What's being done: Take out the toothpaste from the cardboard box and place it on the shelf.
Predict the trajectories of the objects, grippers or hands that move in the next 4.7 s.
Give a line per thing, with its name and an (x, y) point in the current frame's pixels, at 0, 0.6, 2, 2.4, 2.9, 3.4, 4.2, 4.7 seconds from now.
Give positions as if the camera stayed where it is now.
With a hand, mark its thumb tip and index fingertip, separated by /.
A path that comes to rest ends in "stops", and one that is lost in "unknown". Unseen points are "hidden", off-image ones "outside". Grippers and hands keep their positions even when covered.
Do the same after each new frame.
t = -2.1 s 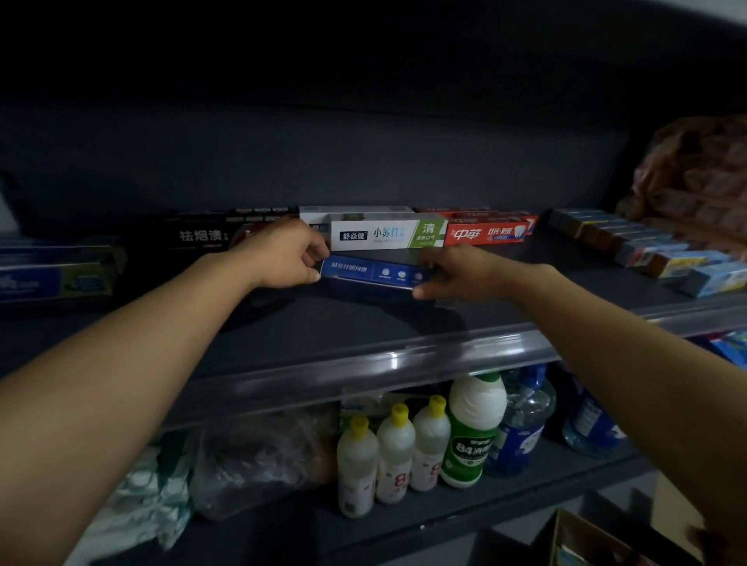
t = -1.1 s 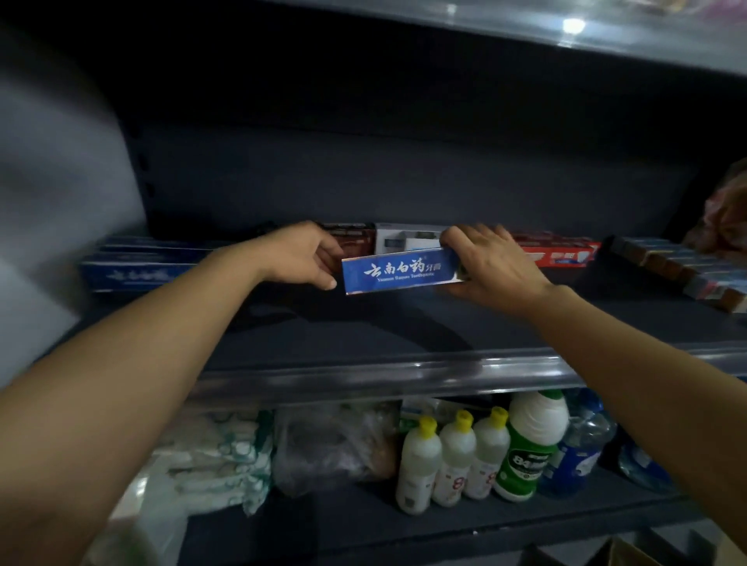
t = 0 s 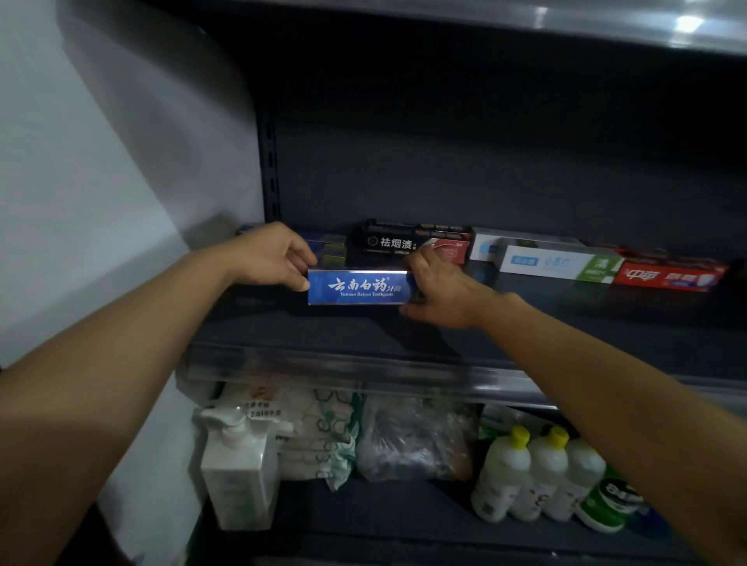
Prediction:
blue Yunnan Baiyao toothpaste box: (369, 287) (325, 296) (298, 287) (290, 284) (301, 283) stops
left hand: (304, 290)/(313, 266) (256, 297)/(267, 273) (224, 270)/(228, 270) (221, 270)/(219, 265) (289, 243)/(300, 223) (601, 332)/(607, 321) outside outside
right hand: (400, 308)/(406, 263) (363, 313)/(357, 270) (344, 289)/(346, 275) (333, 286)/(339, 269) (390, 284)/(393, 262) (682, 362)/(680, 350) outside outside

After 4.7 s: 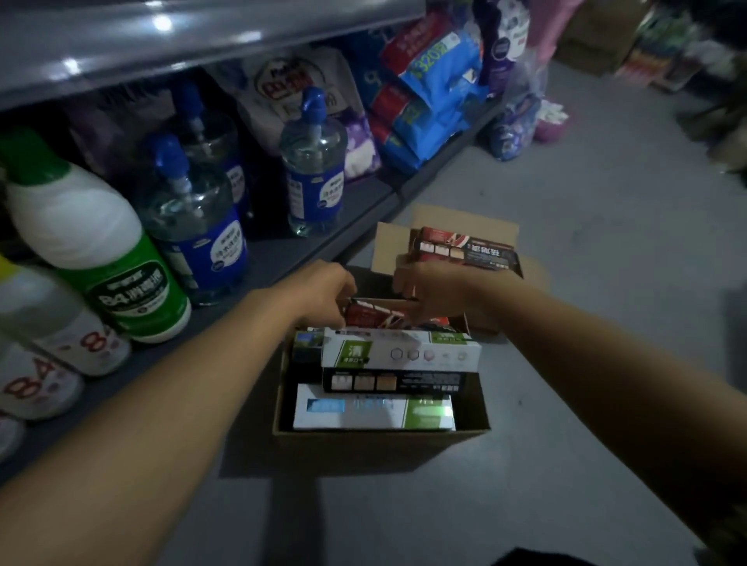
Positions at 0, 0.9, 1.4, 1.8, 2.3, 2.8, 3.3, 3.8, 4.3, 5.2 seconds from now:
white and green toothpaste box: (400, 351) (403, 346) (360, 220) outside outside outside outside outside outside outside
left hand: (344, 324)/(357, 291) (361, 328)/(357, 305) (271, 211)/(260, 185) unknown
right hand: (404, 317)/(395, 295) (434, 350)/(425, 339) (419, 222)/(400, 223) outside unknown

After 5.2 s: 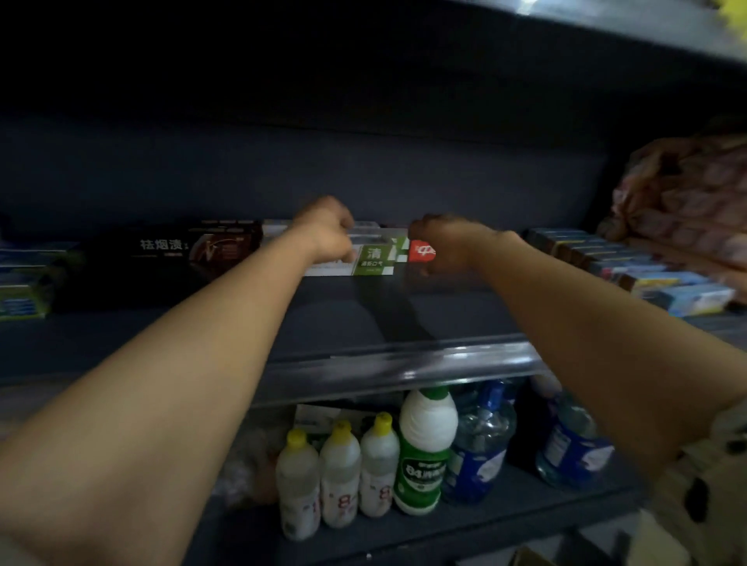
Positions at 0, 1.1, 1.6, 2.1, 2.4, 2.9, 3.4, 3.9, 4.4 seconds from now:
black and red toothpaste box: outside outside outside outside outside outside (719, 448) (453, 267) (299, 243)
left hand: (358, 259)/(348, 225) outside outside outside outside/(625, 565) (596, 541)/(607, 501) (551, 408)/(567, 362) (340, 298)/(342, 261) (266, 289)/(268, 279)
right hand: (422, 268)/(409, 233) outside outside outside outside outside (701, 430)/(691, 416) (449, 251)/(451, 248) (303, 220)/(320, 220)

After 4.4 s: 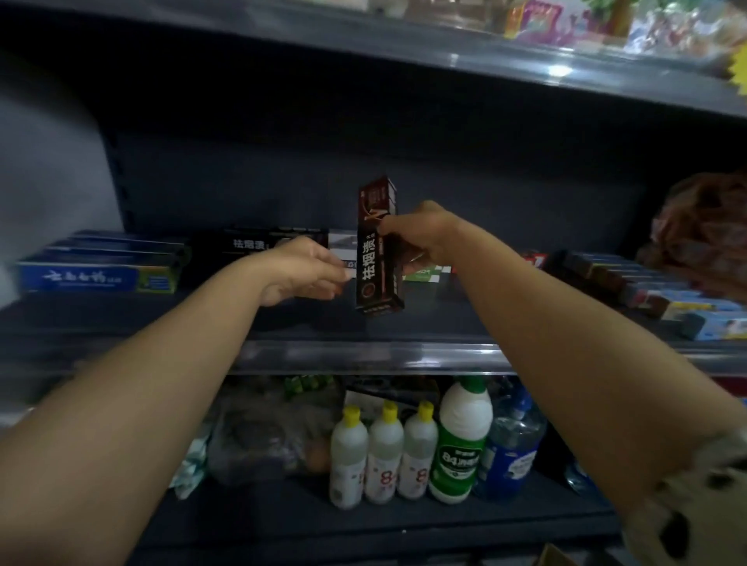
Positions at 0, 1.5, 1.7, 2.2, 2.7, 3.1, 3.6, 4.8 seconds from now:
black and red toothpaste box: (378, 245) (310, 252) (298, 264) (274, 278) (274, 269) (272, 263) (274, 259) hidden
left hand: (349, 280)/(347, 273) (249, 241)/(259, 239) (238, 244)/(251, 240) (212, 263)/(226, 252) (214, 252)/(226, 241) (216, 246)/(227, 236) (220, 240)/(228, 228) (674, 482)/(664, 445)
right hand: (380, 229)/(391, 229) (364, 243)/(362, 212) (354, 258)/(348, 238) (323, 274)/(320, 265) (314, 265)/(315, 261) (309, 256)/(313, 253) (315, 247)/(315, 243) outside/(724, 455)

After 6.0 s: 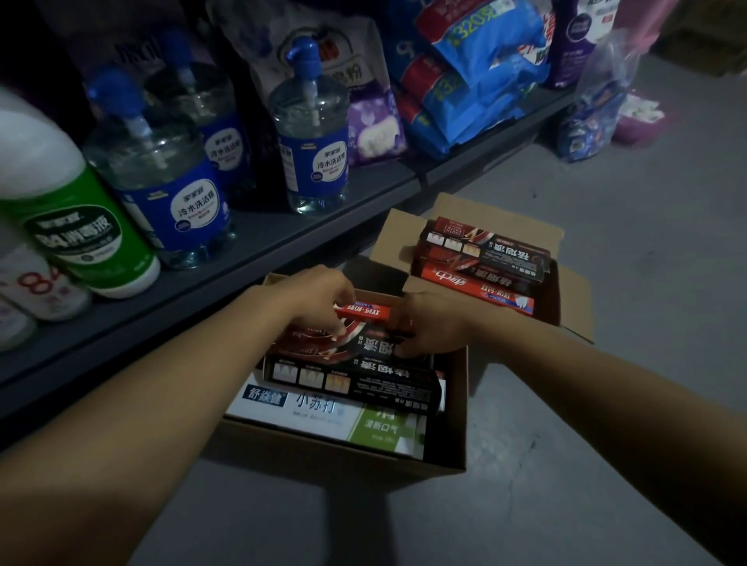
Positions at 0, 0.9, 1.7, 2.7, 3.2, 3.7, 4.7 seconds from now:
black and red toothpaste box: (353, 376) (330, 324) outside hidden hidden hidden hidden
left hand: (346, 331)/(357, 298) (306, 298)/(322, 282) outside unknown
right hand: (394, 350)/(389, 335) (393, 308)/(359, 282) outside unknown

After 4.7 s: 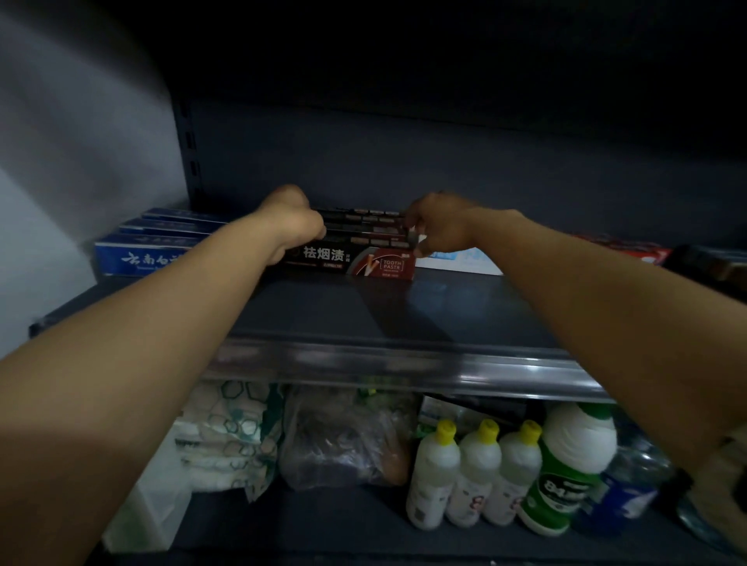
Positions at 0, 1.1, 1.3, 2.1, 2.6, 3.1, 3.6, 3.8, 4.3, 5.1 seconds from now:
black and red toothpaste box: (348, 258) (727, 395) stops
black and red toothpaste box: outside outside outside outside outside outside outside outside (617, 310) (369, 272)
left hand: (321, 228)/(316, 216) outside outside outside outside outside outside outside (561, 333)/(555, 296) (279, 274)/(280, 264)
right hand: (413, 254)/(408, 230) outside outside outside outside outside outside outside (702, 338)/(668, 312) (435, 277)/(426, 263)

